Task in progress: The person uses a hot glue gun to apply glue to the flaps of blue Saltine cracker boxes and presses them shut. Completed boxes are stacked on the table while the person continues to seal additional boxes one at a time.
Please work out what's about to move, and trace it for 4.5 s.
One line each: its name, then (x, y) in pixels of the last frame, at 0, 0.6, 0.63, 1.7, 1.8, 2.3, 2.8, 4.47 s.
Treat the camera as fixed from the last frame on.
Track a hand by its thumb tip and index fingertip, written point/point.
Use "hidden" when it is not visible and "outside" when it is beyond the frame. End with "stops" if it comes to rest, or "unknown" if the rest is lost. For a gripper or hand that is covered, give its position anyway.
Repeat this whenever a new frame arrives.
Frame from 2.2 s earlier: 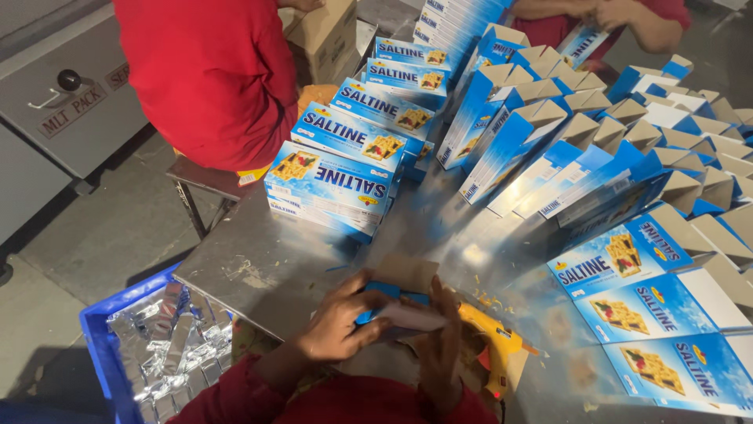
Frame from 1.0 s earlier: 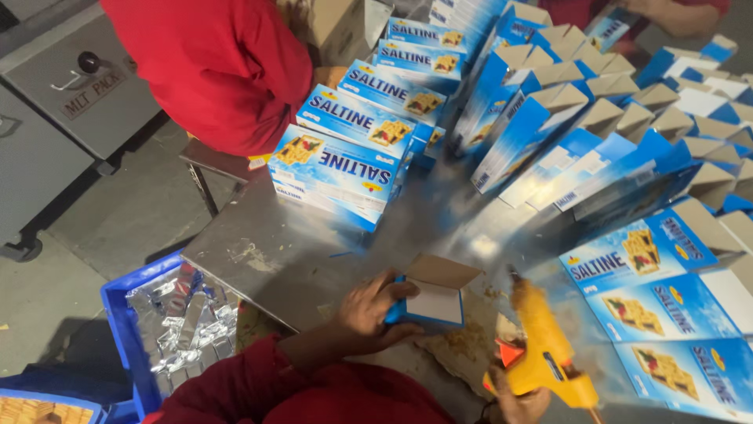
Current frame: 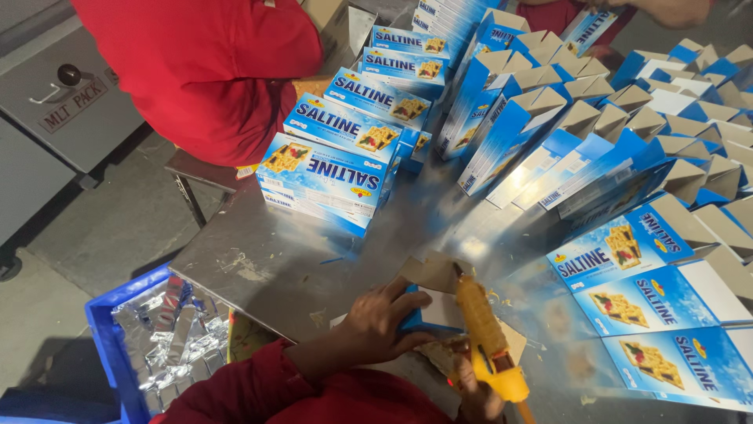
yellow hot glue gun: (488, 342) (497, 334) (498, 333) (471, 328) stops
blue Saltine cracker box: (432, 310) (429, 307) (429, 307) (415, 322) (413, 323) (412, 327) (403, 325) (374, 74)
left hand: (431, 343)/(425, 300) (422, 340)/(417, 296) (421, 339)/(416, 296) (417, 348)/(402, 303) (416, 351)/(401, 308) (418, 355)/(407, 314) (417, 350)/(411, 299) (500, 148)/(487, 111)
right hand: (458, 357)/(472, 343) (466, 343)/(477, 333) (465, 343)/(474, 331) (454, 334)/(464, 299) (447, 339)/(457, 300) (427, 348)/(447, 319) (425, 338)/(455, 329) (496, 326)/(513, 312)

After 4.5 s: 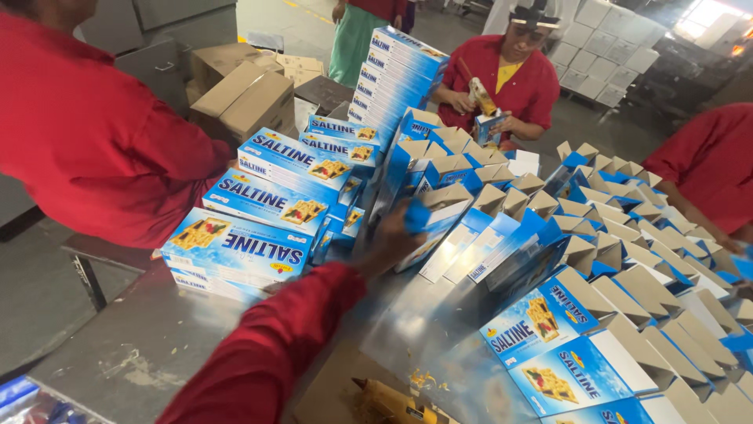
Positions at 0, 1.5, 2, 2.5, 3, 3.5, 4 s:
yellow hot glue gun: (402, 408) (430, 422) outside outside outside (435, 412) (435, 412)
blue Saltine cracker box: (432, 226) (369, 420) (367, 411) (361, 418) (364, 418) outside outside
left hand: (427, 232)/(413, 200) outside/(348, 402) outside/(356, 397) outside/(364, 405) outside/(359, 406) outside outside/(324, 403)
right hand: (434, 416)/(450, 397) outside outside outside outside outside/(440, 397) outside

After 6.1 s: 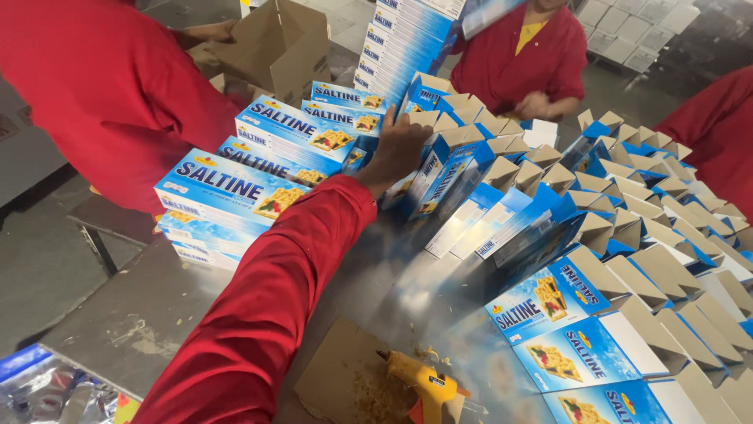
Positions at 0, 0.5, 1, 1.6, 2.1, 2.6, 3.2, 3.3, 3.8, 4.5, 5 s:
yellow hot glue gun: (431, 386) (431, 386) (431, 386) (431, 386) (431, 386) (431, 386) (428, 390) (429, 393) outside outside (418, 401)
blue Saltine cracker box: (406, 177) (406, 169) (383, 231) outside (248, 378) (312, 413) (324, 418) (327, 420) (335, 384) (342, 410) (334, 401)
left hand: (417, 143)/(427, 136) (400, 144)/(407, 134) (375, 217)/(384, 212) outside/(243, 358) (233, 423)/(224, 352) outside/(296, 394) outside/(318, 405) outside/(323, 411) (331, 423)/(325, 375) outside/(343, 400) outside/(323, 391)

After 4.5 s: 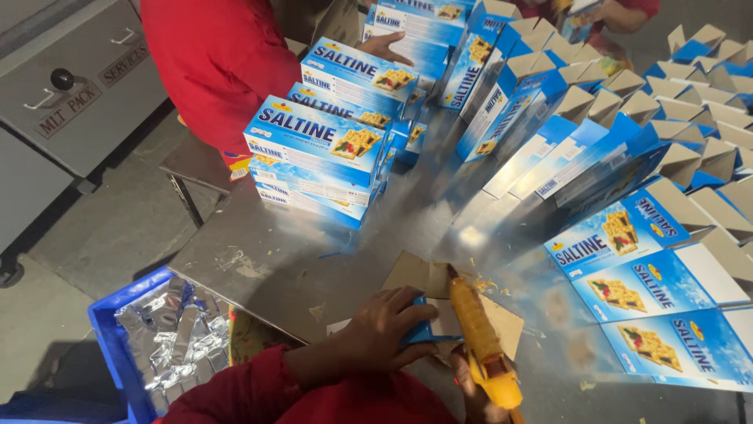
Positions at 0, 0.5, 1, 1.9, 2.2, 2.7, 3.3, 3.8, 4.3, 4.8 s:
yellow hot glue gun: (485, 344) (490, 324) (494, 335) stops
blue Saltine cracker box: (431, 322) (422, 313) (429, 333) (337, 125) (322, 123) (326, 123) (326, 123) (326, 123) (340, 109) (332, 111)
left hand: (431, 352)/(431, 313) (418, 344)/(411, 305) (421, 361)/(418, 340) (342, 192)/(341, 145) (340, 192)/(342, 155) (292, 223)/(292, 210) (289, 215)/(294, 202) (319, 204)/(278, 168) (347, 199)/(343, 133) (355, 179)/(343, 129)
right hand: (464, 358)/(476, 340) (476, 337)/(488, 341) (429, 352)/(449, 333) (434, 368)/(438, 360) (436, 369)/(435, 364) (431, 371)/(435, 365) (426, 364)/(432, 361) (430, 360)/(435, 357) stops

